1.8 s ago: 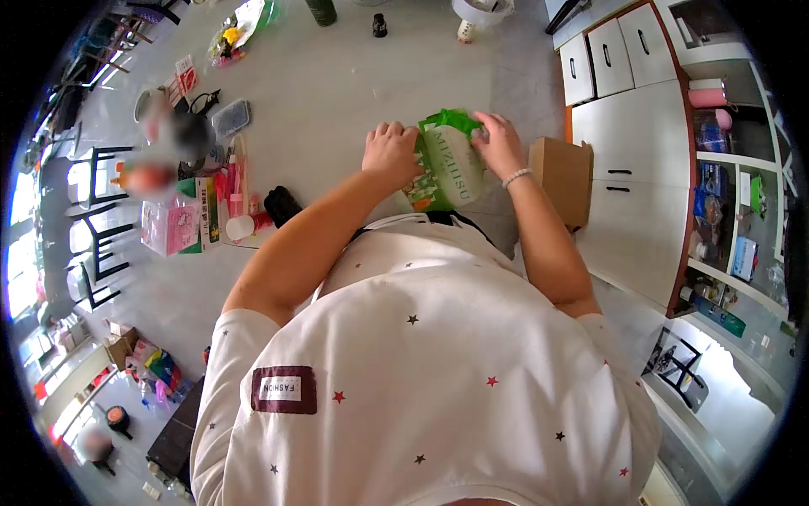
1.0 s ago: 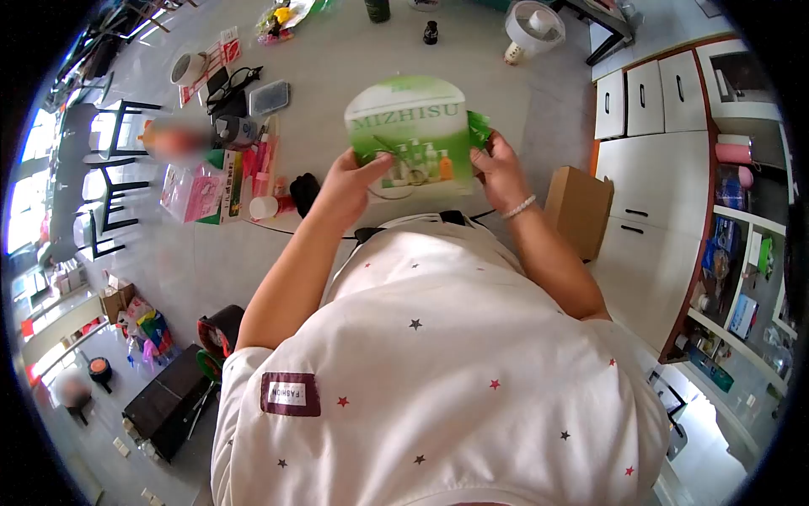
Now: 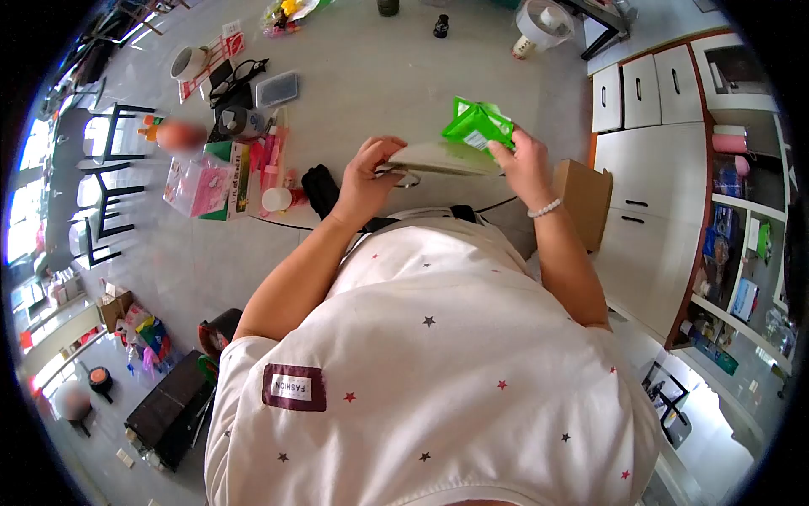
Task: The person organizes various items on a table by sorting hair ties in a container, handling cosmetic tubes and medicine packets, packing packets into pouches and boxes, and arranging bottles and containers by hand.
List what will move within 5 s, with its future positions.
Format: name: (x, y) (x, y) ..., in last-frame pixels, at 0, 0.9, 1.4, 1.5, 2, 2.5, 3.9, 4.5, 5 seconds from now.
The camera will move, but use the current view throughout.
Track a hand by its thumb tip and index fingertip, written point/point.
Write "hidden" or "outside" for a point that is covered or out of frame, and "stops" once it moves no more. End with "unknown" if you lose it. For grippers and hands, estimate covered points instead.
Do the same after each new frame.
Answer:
green and white MIZHISU pouch: (440, 161) (445, 181) (435, 180) (433, 181) (450, 165) (451, 151) (407, 144) (424, 142) (430, 155)
thin wire loop: (404, 177) (399, 187) (396, 192) (393, 181) (403, 151) (372, 129) stops
green sachet with white end: (479, 126) (491, 148) (484, 144) (483, 146) (500, 129) (500, 129) (489, 153) (478, 119) (450, 156)
left hand: (402, 172)/(404, 147) (409, 198)/(428, 177) (400, 173)/(408, 171) (404, 167)/(406, 166) (398, 143)/(401, 122) (441, 210)/(440, 110) (423, 195)/(380, 98) (433, 187)/(404, 96) (440, 197)/(422, 107)
right hand: (489, 145)/(495, 130) (488, 157)/(511, 131) (487, 148)/(504, 121) (490, 139)/(511, 109) (450, 155)/(450, 147) (454, 133)/(456, 134) (491, 150)/(510, 120) (491, 107)/(499, 116) (452, 137)/(461, 140)

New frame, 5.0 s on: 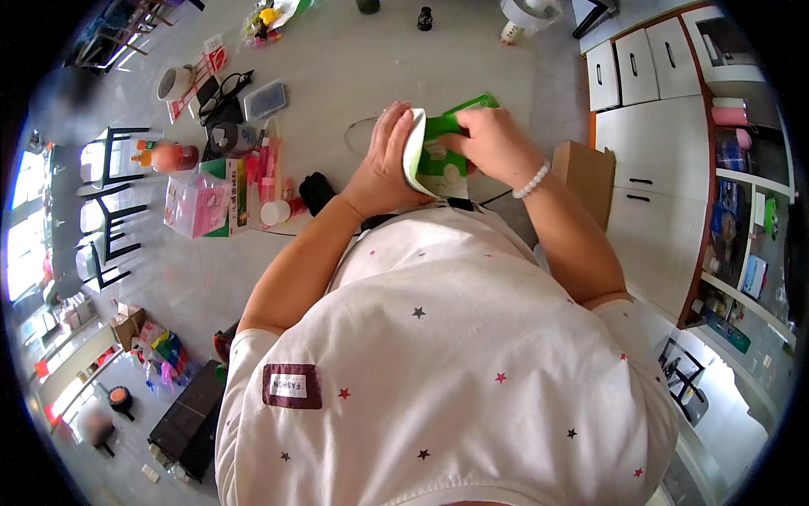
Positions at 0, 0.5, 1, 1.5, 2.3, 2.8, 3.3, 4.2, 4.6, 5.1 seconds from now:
green and white MIZHISU pouch: (421, 156) (412, 145) (401, 145) (425, 155) (405, 144) (417, 152) (406, 146) (398, 151) (404, 152) (406, 148)
green sachet with white end: (441, 154) (412, 151) hidden hidden hidden hidden hidden hidden hidden hidden
green sachet with pale label: (475, 108) (473, 124) (443, 119) hidden hidden hidden hidden hidden hidden hidden
green sachet with white border: hidden hidden hidden (483, 120) (452, 116) hidden hidden hidden hidden hidden
glossy green patterned sachet: hidden hidden hidden (517, 131) (517, 131) (517, 131) (493, 127) (432, 116) (432, 128) (427, 140)
left hand: (436, 195)/(408, 108) (424, 187)/(392, 100) (419, 184)/(382, 102) (434, 192)/(428, 117) (417, 184)/(387, 103) (428, 190)/(411, 110) (420, 188)/(391, 104) (417, 189)/(375, 104) (423, 190)/(388, 105) (425, 189)/(388, 102)
right hand: (442, 135)/(452, 137) (478, 137)/(502, 117) (452, 120)/(459, 127) (424, 164)/(432, 161) (466, 116)/(466, 119) (415, 161)/(421, 161) (493, 132)/(510, 131) (434, 136)/(446, 136) (421, 151)/(435, 146) (419, 149)/(433, 149)

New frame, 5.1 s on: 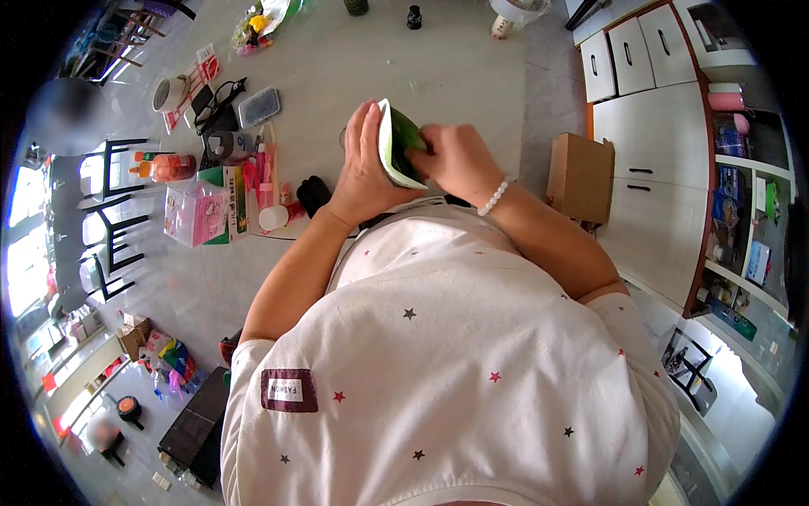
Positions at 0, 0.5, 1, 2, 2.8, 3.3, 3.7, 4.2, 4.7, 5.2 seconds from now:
green and white MIZHISU pouch: (398, 148) (397, 146) (442, 136) (116, 280) (191, 164) (201, 161) stops
thin wire loop: (355, 139) (355, 139) (355, 139) (355, 139) (355, 139) (355, 139) (355, 139) (355, 139) (369, 143) (465, 167)
black fabric bundle: (313, 195) (313, 195) (313, 195) (313, 195) (313, 195) (320, 197) (328, 185) (312, 74) (327, 42) (327, 42)
small red bottle with white lid: (277, 216) (277, 216) (277, 216) (277, 216) (277, 216) (277, 216) (277, 216) (277, 216) (281, 215) (356, 187)
left hand: (418, 188)/(377, 103) (419, 190)/(370, 104) (445, 197)/(431, 108) (127, 290)/(115, 290) (188, 184)/(175, 170) (173, 243)/(166, 234) (226, 274)/(220, 264) (300, 224)/(275, 211) (300, 213)/(275, 196) (373, 197)/(360, 174)
right hand: (411, 148)/(424, 147) (421, 144)/(425, 142) (444, 122)/(442, 92) (327, 192)/(326, 186) (337, 180)/(342, 174) (329, 193)/(339, 184) (328, 167)/(338, 154) (314, 91)/(324, 98) (373, 124)/(380, 121) (486, 137)/(492, 135)

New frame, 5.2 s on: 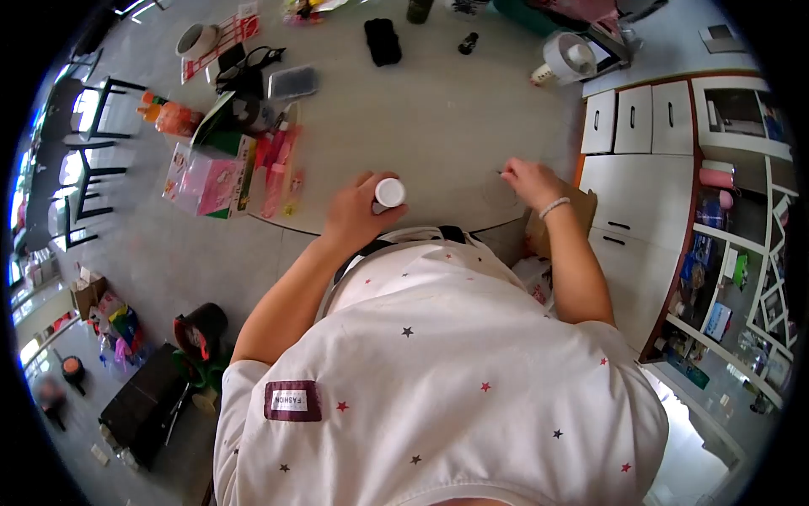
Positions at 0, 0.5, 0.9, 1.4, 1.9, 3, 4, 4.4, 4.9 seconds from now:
small red bottle with white lid: (389, 194) (477, 209) stops
cream spray bottle: (544, 75) (544, 75) (547, 75) (539, 74) (479, 115) (309, 73) (425, 132) (505, 126) (511, 131)
clear round plastic container: (569, 58) (569, 58) (564, 56) (572, 56) (494, 56) (294, 10) (369, 114) (383, 107) (440, 120)
small white bottle cap: (578, 54) (578, 54) (571, 53) (584, 52) (514, 46) outside (362, 106) (390, 101) (451, 116)
left hand: (402, 206)/(394, 181) (474, 221)/(480, 195) (453, 220)/(451, 185) (400, 241)/(390, 223) (435, 131)/(419, 100) (253, 186)/(245, 167) (344, 125)/(348, 114) (361, 123)/(362, 112) (413, 135)/(416, 119)
right hand: (505, 173)/(510, 172) (561, 108)/(574, 102) (539, 79)/(556, 73) (535, 73)/(537, 69) (479, 127)/(473, 98) (296, 84)/(314, 69) (418, 145)/(421, 122) (492, 144)/(500, 127) (523, 159)/(522, 146)

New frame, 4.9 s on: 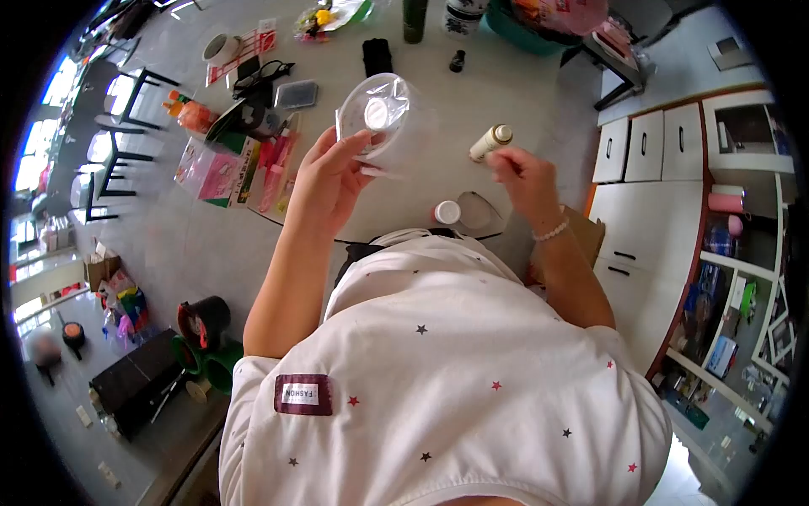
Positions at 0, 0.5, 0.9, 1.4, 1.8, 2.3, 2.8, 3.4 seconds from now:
clear round plastic container: (383, 121) (388, 161) (301, 134) (329, 143) (329, 147) (330, 153) (342, 147) (368, 155)
small white bottle cap: (377, 114) (395, 156) (516, 164) (536, 141) (523, 128) (494, 132) stops
left hand: (358, 134)/(368, 123) (360, 167)/(365, 147) (281, 147)/(290, 131) (306, 152)/(314, 135) (307, 157)/(314, 139) (309, 161)/(315, 144) (324, 162)/(329, 142) (319, 150)/(336, 143)
right hand: (487, 164)/(489, 153) (413, 167)/(406, 174) (520, 160)/(513, 161) (530, 143)/(541, 124) (515, 141)/(531, 108) (498, 146)/(499, 122) (489, 148)/(496, 112) (410, 144)/(385, 137)

